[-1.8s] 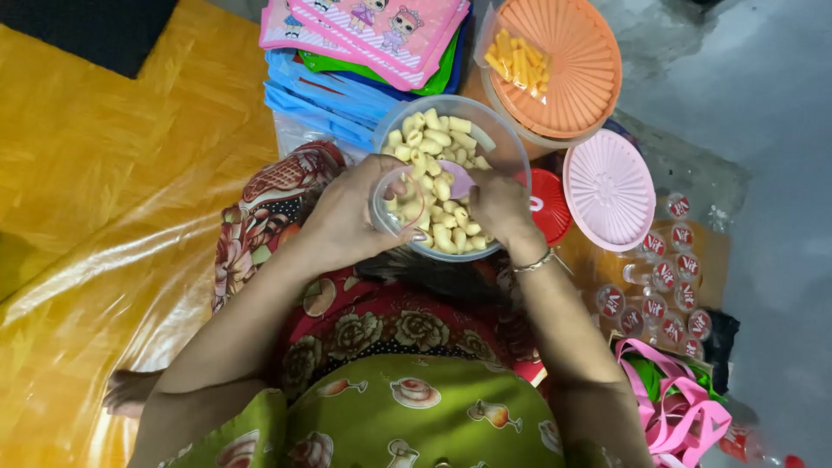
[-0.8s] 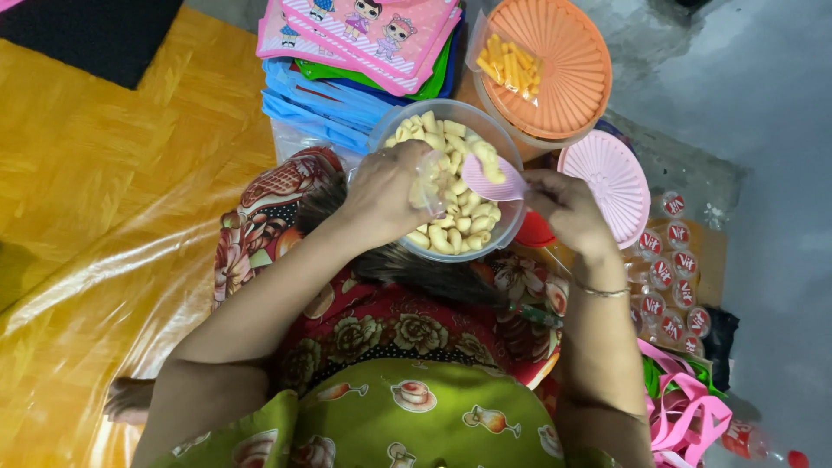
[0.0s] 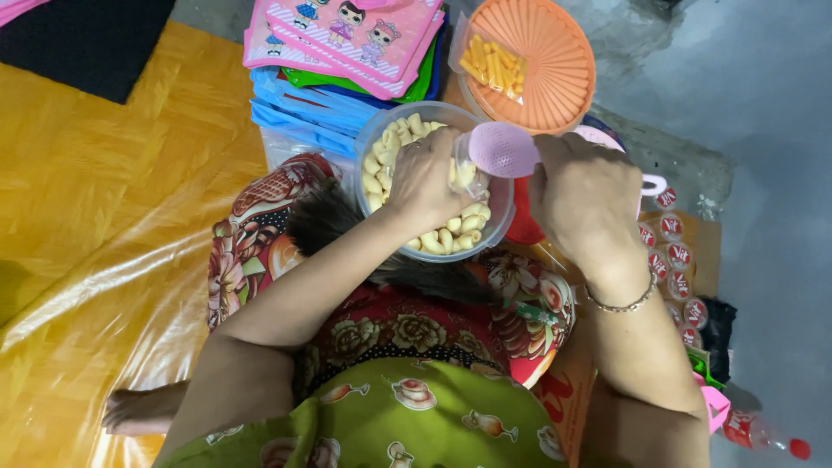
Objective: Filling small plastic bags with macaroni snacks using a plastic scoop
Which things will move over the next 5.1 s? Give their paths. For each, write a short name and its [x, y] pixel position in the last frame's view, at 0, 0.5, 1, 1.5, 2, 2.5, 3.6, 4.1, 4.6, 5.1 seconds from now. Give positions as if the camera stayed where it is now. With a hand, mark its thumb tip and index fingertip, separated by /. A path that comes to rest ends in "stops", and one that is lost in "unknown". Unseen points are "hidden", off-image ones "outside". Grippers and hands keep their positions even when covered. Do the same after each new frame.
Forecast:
pink plastic scoop: [510, 152] [511, 139] [451, 179] [514, 161] [523, 155] [524, 160] [492, 194] [488, 185] [437, 213] [474, 162]
small clear plastic zip bag: [465, 169] [438, 150] [460, 147] [454, 177] [457, 169] [461, 170] [452, 186] [435, 180] [441, 168] [379, 144]
left hand: [485, 189]/[459, 140] [450, 180]/[440, 124] [471, 210]/[463, 135] [421, 181]/[424, 171] [424, 160]/[435, 143] [436, 168]/[437, 159] [429, 221]/[425, 208] [430, 229]/[425, 132] [457, 203]/[447, 153] [397, 171]/[375, 127]
right hand: [541, 171]/[540, 155] [510, 171]/[524, 145] [462, 194]/[461, 187] [515, 181]/[503, 171] [533, 183]/[523, 168] [531, 188]/[523, 174] [504, 204]/[489, 192] [506, 198]/[491, 190] [446, 211]/[446, 186] [494, 176]/[497, 167]

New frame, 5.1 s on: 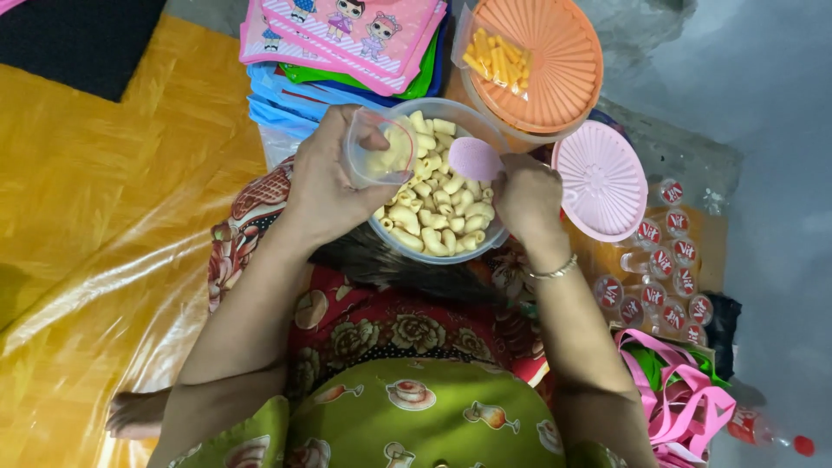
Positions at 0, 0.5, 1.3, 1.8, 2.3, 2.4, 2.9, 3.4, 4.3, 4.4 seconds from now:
pink plastic scoop: [478, 161] [445, 172] [484, 186] [547, 182] [506, 177] [499, 173] [506, 182] [510, 130] [512, 147] [508, 148]
small clear plastic zip bag: [382, 149] [389, 152] [430, 159] [465, 169] [477, 186] [475, 181] [479, 193] [473, 162] [474, 201] [472, 200]
left hand: [400, 176]/[377, 132] [407, 181]/[386, 135] [441, 201]/[429, 124] [462, 197]/[462, 148] [488, 214]/[473, 168] [489, 207]/[468, 159] [480, 221]/[465, 185] [493, 192]/[462, 128] [466, 216]/[481, 182] [459, 213]/[474, 187]
right hand: [499, 175]/[502, 166] [453, 176]/[441, 168] [518, 190]/[506, 178] [594, 190]/[575, 176] [537, 171]/[543, 175] [524, 163]/[535, 175] [532, 185]/[537, 188] [544, 152]/[550, 136] [541, 181]/[529, 167] [542, 178]/[529, 167]

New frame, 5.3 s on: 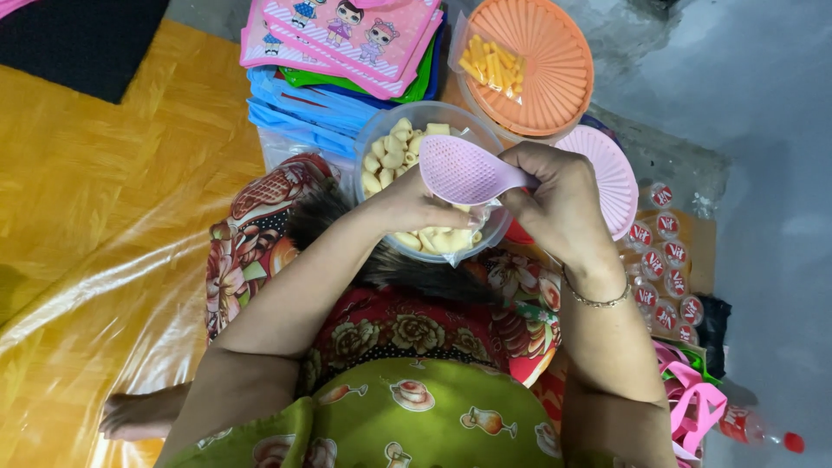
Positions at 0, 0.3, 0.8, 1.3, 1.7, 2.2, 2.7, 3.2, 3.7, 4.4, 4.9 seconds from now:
pink plastic scoop: [469, 172] [483, 166] [547, 142] [515, 165] [478, 186] [487, 193] [446, 181] [493, 158] [470, 154] [456, 174] [451, 184]
small clear plastic zip bag: [458, 229] [452, 223] [480, 177] [468, 190] [452, 214] [437, 218] [436, 180] [384, 153] [394, 159] [402, 164] [408, 169]
left hand: [473, 225]/[489, 188] [466, 212]/[487, 185] [452, 208]/[467, 188] [448, 182]/[462, 177] [460, 203]/[474, 182] [452, 196]/[463, 178] [448, 225]/[441, 144] [384, 183]/[365, 135] [403, 189]/[374, 148] [411, 191]/[384, 150] [420, 200]/[393, 160]
right hand: [508, 189]/[493, 177] [523, 186]/[507, 174] [552, 163]/[546, 158] [520, 179]/[529, 177] [498, 201]/[495, 189] [513, 211]/[502, 202] [453, 212]/[445, 200] [511, 178]/[516, 168] [489, 170]/[488, 169] [468, 187]/[484, 193] [453, 193]/[457, 189]

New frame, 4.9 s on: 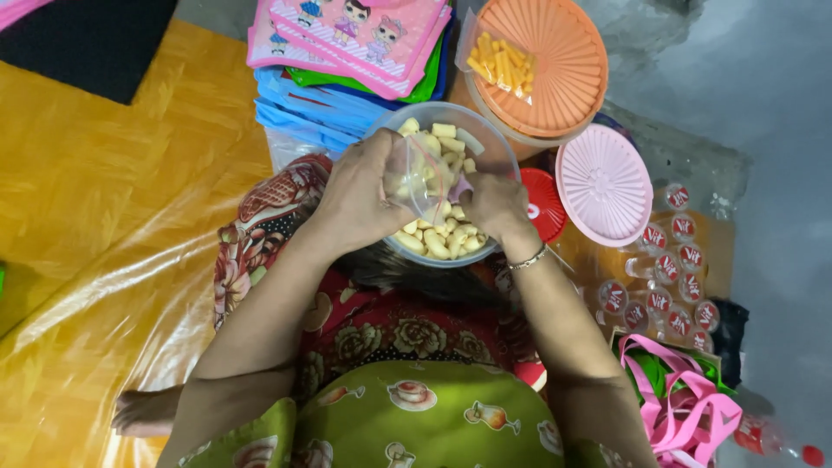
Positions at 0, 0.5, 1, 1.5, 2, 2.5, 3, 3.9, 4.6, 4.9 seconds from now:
pink plastic scoop: [460, 187] [466, 186] [535, 190] [520, 201] [496, 159] [512, 128] [513, 130] [461, 145] [478, 158] [471, 172]
small clear plastic zip bag: [416, 175] [416, 168] [451, 166] [476, 192] [467, 177] [454, 159] [463, 168] [444, 195] [441, 199] [441, 206]
left hand: [428, 207]/[401, 166] [415, 198]/[399, 162] [440, 192]/[432, 156] [472, 224]/[463, 180] [471, 211]/[453, 164] [475, 185]/[443, 144] [455, 212]/[457, 163] [448, 169]/[451, 162] [455, 179]/[454, 161] [456, 201]/[462, 169]
right hand: [462, 197]/[467, 192] [482, 196]/[476, 182] [573, 202]/[559, 182] [551, 208]/[543, 189] [524, 162]/[529, 148] [506, 172]/[535, 129] [495, 167]/[503, 159] [460, 179]/[456, 167] [465, 185]/[475, 184] [482, 188]/[490, 190]

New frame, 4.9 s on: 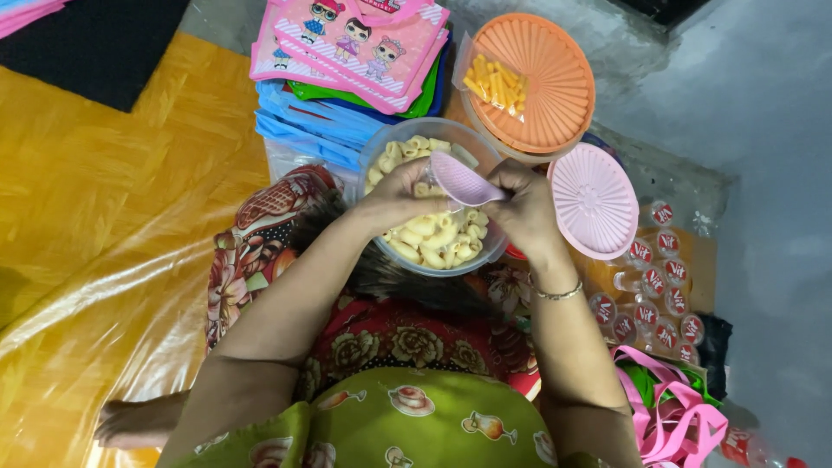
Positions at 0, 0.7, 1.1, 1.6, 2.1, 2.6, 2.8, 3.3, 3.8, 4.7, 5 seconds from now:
pink plastic scoop: [465, 182] [460, 219] [458, 194] [493, 200] [470, 170] [460, 197] [447, 192] [450, 205] [501, 204] [510, 201] [519, 189]
small clear plastic zip bag: [437, 214] [423, 243] [447, 215] [424, 173] [391, 145] [399, 150] [407, 158] [412, 158] [445, 168] [453, 190] [450, 188]
left hand: [452, 209]/[458, 178] [441, 233]/[455, 202] [452, 259]/[440, 141] [444, 208]/[441, 149] [408, 180]/[390, 112] [415, 184]/[397, 118] [422, 189]/[406, 125] [434, 194]/[407, 124] [439, 208]/[430, 140] [444, 222]/[449, 171] [434, 205]/[442, 175]
right hand: [477, 198]/[484, 199] [481, 230]/[476, 226] [483, 207]/[472, 199] [496, 202]/[499, 196] [492, 190]/[492, 181] [473, 209]/[476, 205] [459, 208]/[455, 195] [465, 210]/[455, 199] [537, 215]/[523, 201] [539, 201]/[524, 184] [553, 197]/[536, 181]

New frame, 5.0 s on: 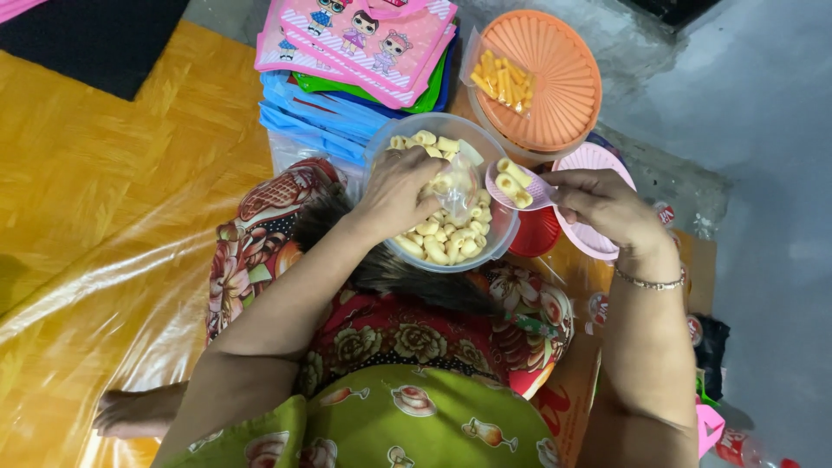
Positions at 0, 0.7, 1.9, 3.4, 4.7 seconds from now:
pink plastic scoop: [523, 186] [500, 193] [482, 160] [482, 194] [477, 191]
small clear plastic zip bag: [454, 183] [464, 200] [442, 210] [447, 226] [459, 226]
left hand: [437, 201]/[446, 170] [457, 224]/[458, 177] [466, 200]/[467, 183] [455, 204]/[468, 180] [463, 193]/[480, 194]
right hand: [557, 195]/[540, 178] [531, 198]/[517, 183] [501, 193]/[496, 181] [497, 204]/[485, 188] [474, 198]/[469, 185]

